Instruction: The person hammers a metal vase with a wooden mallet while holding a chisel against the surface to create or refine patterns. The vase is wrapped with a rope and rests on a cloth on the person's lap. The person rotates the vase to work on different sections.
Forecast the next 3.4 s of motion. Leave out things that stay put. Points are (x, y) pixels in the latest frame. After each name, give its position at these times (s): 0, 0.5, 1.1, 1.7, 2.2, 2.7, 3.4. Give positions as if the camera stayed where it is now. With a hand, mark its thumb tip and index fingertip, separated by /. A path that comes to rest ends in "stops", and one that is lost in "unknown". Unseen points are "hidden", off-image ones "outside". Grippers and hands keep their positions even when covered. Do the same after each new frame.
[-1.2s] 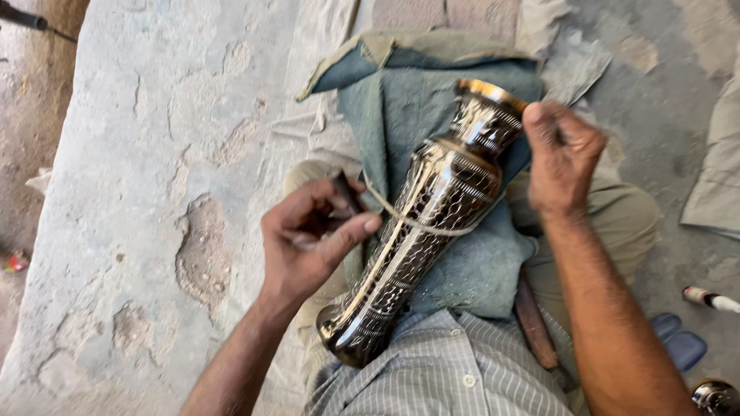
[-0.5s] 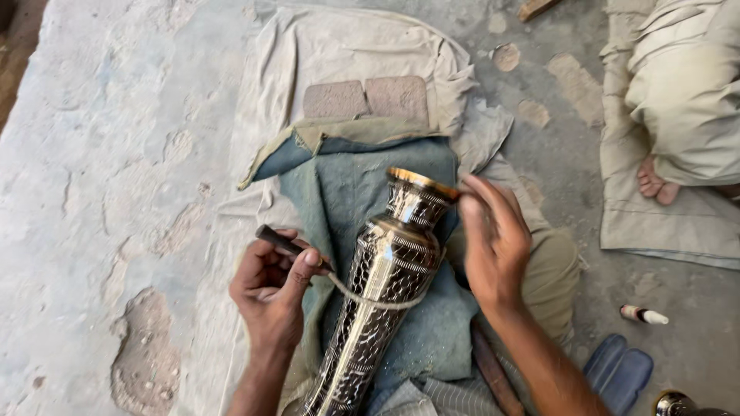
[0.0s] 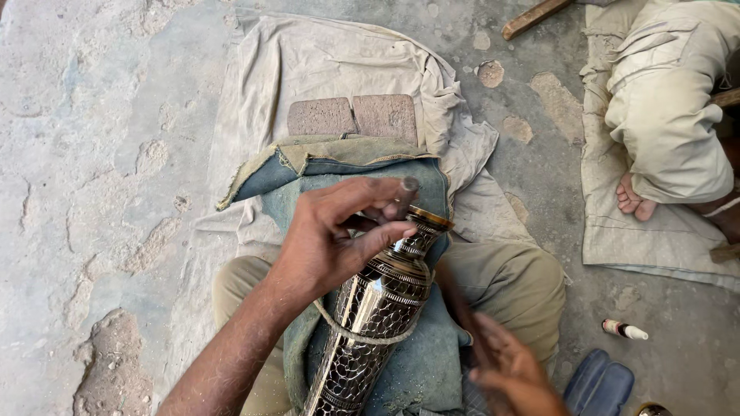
metal chisel: (400, 206) (417, 212) (407, 194) (417, 206) (420, 207) (426, 204) (413, 203)
wooden mallet stick: (471, 333) (650, 197) (716, 174) (560, 170) (576, 141) (607, 96) (539, 150)
left hand: (410, 235)/(409, 190) (417, 238)/(430, 193) (414, 225)/(407, 181) (422, 229)/(412, 189) (425, 230)/(419, 194) (426, 228)/(424, 192) (422, 226)/(411, 189)
right hand: (479, 370)/(481, 312) (596, 303)/(611, 249) (633, 265)/(670, 204) (650, 223)/(636, 168) (637, 220)/(611, 176) (623, 210)/(622, 162) (643, 216)/(616, 156)

